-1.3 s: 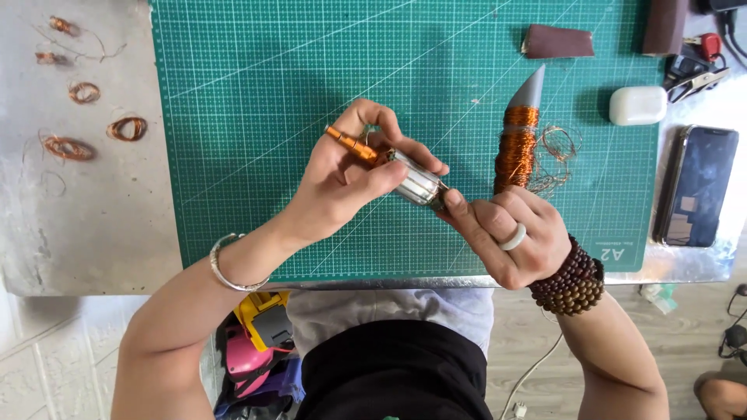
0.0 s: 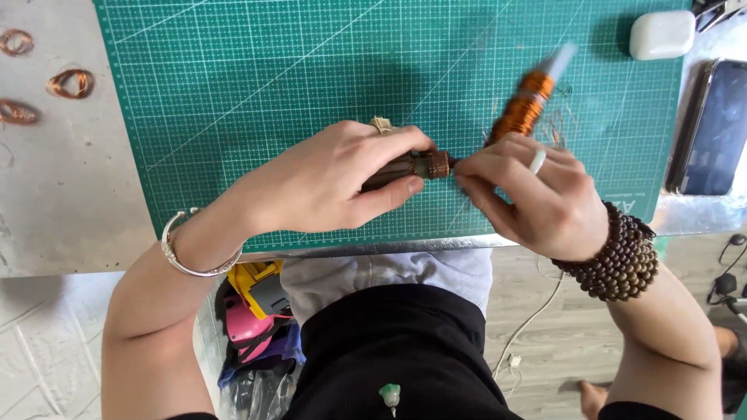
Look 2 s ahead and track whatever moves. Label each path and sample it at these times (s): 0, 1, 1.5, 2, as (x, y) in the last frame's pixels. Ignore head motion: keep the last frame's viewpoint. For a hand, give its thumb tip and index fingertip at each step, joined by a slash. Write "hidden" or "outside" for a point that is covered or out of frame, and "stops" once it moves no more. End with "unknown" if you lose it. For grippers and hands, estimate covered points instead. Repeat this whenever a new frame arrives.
small motor armature: (403, 169) (395, 146) (392, 145) (400, 151)
gray tube spool of copper wire: (522, 110) (494, 97) (446, 125) (458, 114)
left hand: (423, 187)/(426, 173) (425, 153)/(420, 145) (420, 151)/(419, 161) (424, 162)/(427, 156)
right hand: (462, 181)/(466, 166) (449, 149)/(459, 143) (452, 137)/(456, 135) (453, 131)/(458, 132)

